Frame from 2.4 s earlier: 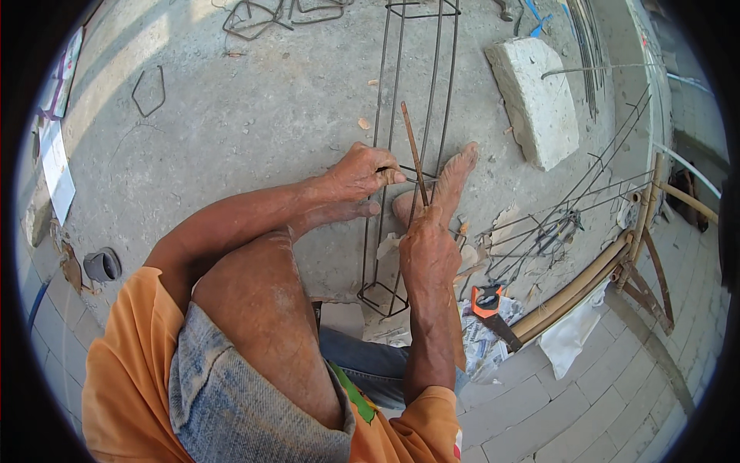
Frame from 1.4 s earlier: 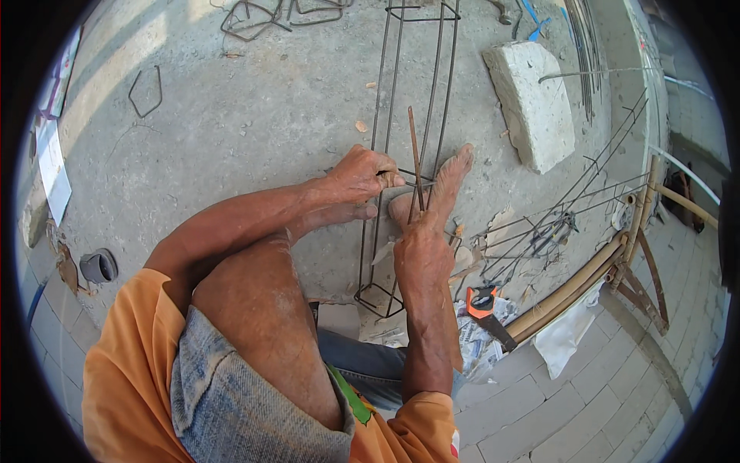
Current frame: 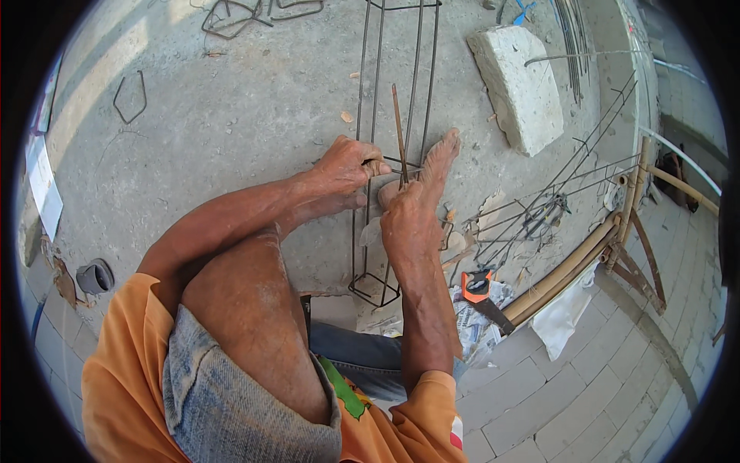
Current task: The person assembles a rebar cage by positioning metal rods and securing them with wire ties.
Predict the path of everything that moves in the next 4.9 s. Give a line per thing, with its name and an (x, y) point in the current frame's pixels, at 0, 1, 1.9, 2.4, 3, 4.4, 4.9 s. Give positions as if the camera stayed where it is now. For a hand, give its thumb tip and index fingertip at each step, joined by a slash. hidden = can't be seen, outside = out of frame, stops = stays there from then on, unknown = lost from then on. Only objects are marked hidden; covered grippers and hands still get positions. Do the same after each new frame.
rusty saw blade with wrapped handle: (402, 150) (406, 176) (405, 178) (401, 145) (400, 159) stops
right hand: (408, 188)/(442, 143) (414, 202)/(454, 154) (413, 186)/(445, 145) (412, 186)/(425, 169) (405, 183)/(431, 149) (406, 184)/(433, 155) (409, 185)/(445, 140)

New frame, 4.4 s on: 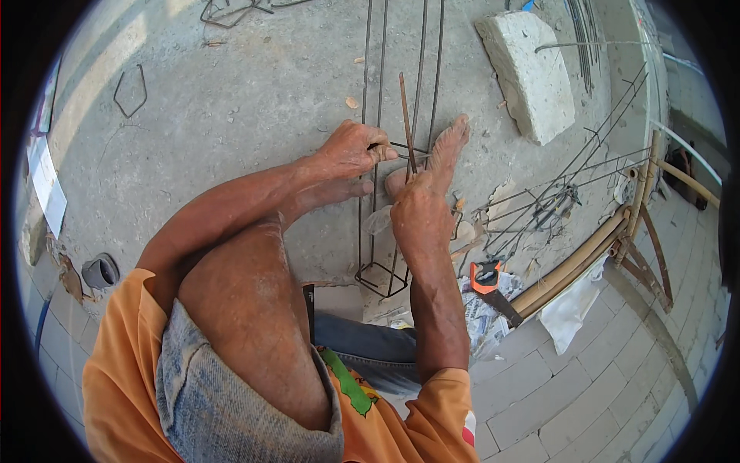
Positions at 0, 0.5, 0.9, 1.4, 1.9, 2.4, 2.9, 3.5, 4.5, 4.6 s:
rusty saw blade with wrapped handle: (409, 141) (409, 146) (411, 166) (409, 144) (406, 146) (412, 147) (414, 163) (414, 156) (415, 167) (416, 162)
right hand: (414, 175)/(442, 144) (417, 175)/(454, 128) (415, 171)/(441, 141) (423, 174)/(453, 140) (420, 181)/(438, 153) (416, 184)/(436, 150) (419, 182)/(433, 155) (419, 190)/(456, 140) (422, 178)/(440, 147) (421, 178)/(439, 147)

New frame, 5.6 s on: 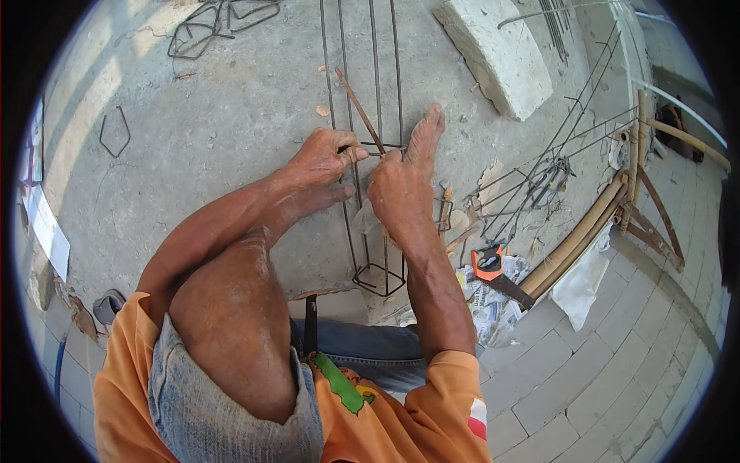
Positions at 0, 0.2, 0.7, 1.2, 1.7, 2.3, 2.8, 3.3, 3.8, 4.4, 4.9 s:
long rectangular rebar cage: (367, 93) (360, 95) (363, 95) (358, 92) (354, 90) (357, 93) (366, 90) (366, 78) (345, 71) (364, 80) (356, 114)
rusty saw blade with wrapped handle: (373, 133) (466, 141) (463, 165) stops
left hand: (366, 151)/(355, 153) (359, 152)/(352, 152) (324, 131)/(324, 123) (354, 155)/(344, 153) (348, 153)/(329, 160) (359, 122)/(346, 124) (381, 111)/(367, 81) (355, 152)/(349, 147) (350, 126)/(309, 138) (299, 38)/(279, 4) (378, 48)/(388, 57)
right hand: (404, 170)/(422, 136) (456, 178)/(458, 192) (459, 180)/(468, 185) (363, 181)/(403, 155) (362, 180)/(390, 164) (373, 175)/(395, 159) (376, 176)/(398, 159) (367, 173)/(391, 159) (353, 168)/(381, 156) (374, 167)/(407, 159) (384, 160)/(372, 164)

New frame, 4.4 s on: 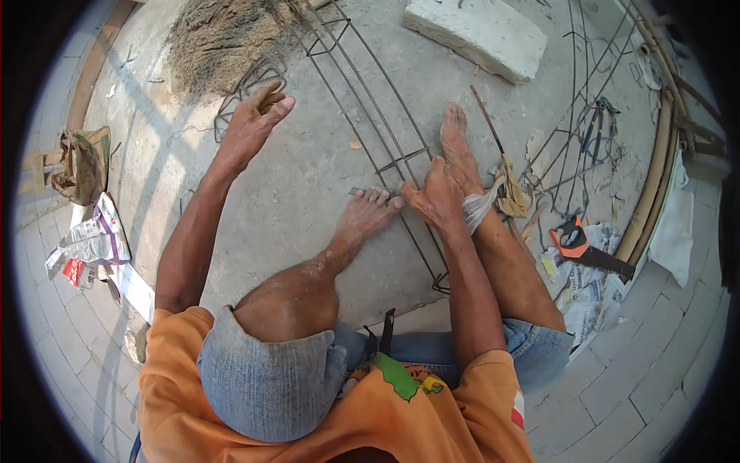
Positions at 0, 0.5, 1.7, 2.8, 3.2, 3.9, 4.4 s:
long rectangular rebar cage: (371, 104) (376, 134) (327, 88) (329, 73) (339, 91) (342, 102) (347, 102)
rusty saw blade with wrapped handle: (501, 148) (501, 148) (501, 148) (554, 114) (453, 177) (397, 215) (400, 214)
left hand: (294, 95)/(272, 76) (362, 74)/(376, 77) (303, 46)/(311, 45) (388, 211)/(380, 197) (381, 210)/(375, 194) (388, 218)/(383, 208) (391, 215)/(385, 205)
right hand: (414, 174)/(441, 156) (411, 162)/(407, 171) (385, 73)/(386, 66) (551, 151)/(547, 151) (462, 215)/(463, 202) (412, 249)/(418, 241) (412, 249)/(418, 246)

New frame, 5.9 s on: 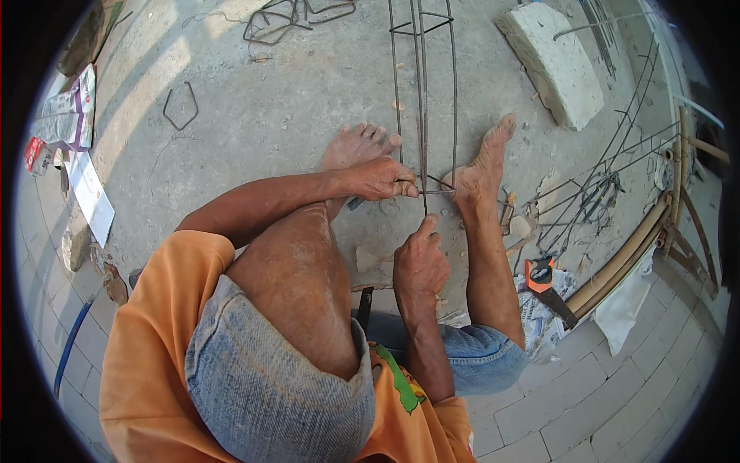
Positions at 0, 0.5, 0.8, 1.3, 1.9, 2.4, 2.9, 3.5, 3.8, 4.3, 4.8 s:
long rectangular rebar cage: (423, 67) (429, 70) (430, 72) (424, 74) (423, 74) (434, 74) (429, 74) (417, 73) (417, 74) (437, 77) (435, 82)
rusty saw blade with wrapped handle: (424, 194) (431, 194) (431, 197) (427, 174) (426, 175) (436, 206) (431, 178) (419, 176) (423, 174) (440, 206) (435, 189)
right hand: (418, 236)/(437, 213) (422, 234)/(444, 212) (423, 237)/(445, 215) (419, 218)/(443, 194) (422, 217)/(442, 195) (429, 245)/(450, 224) (423, 222)/(446, 197) (416, 217)/(437, 191) (416, 214)/(437, 189) (432, 244)/(456, 221) (432, 232)/(455, 211)

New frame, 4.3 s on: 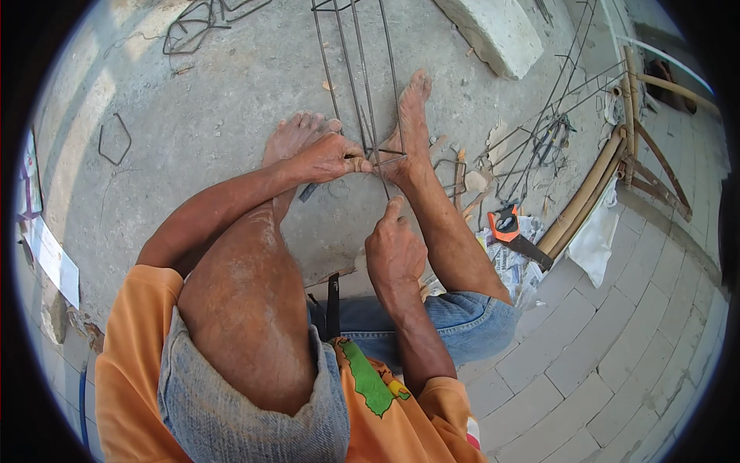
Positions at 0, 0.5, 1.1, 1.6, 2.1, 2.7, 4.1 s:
long rectangular rebar cage: (354, 51) (353, 56) (330, 46) (344, 46) (344, 45) (352, 32) (330, 2)
rusty saw blade with wrapped handle: (382, 177) (373, 162) (354, 153) (377, 170) (370, 153) (370, 146) (363, 161)
left hand: (372, 168)/(358, 163) (367, 168)/(353, 164) (352, 164)/(343, 160) (363, 170)/(355, 164) (362, 169)/(352, 166) (368, 161)/(361, 161) (351, 164)/(348, 159)
right hand: (383, 216)/(402, 189) (380, 205)/(398, 178) (357, 188)/(374, 162) (384, 216)/(397, 186) (378, 192)/(393, 165) (385, 187)/(400, 163) (372, 207)/(387, 182)

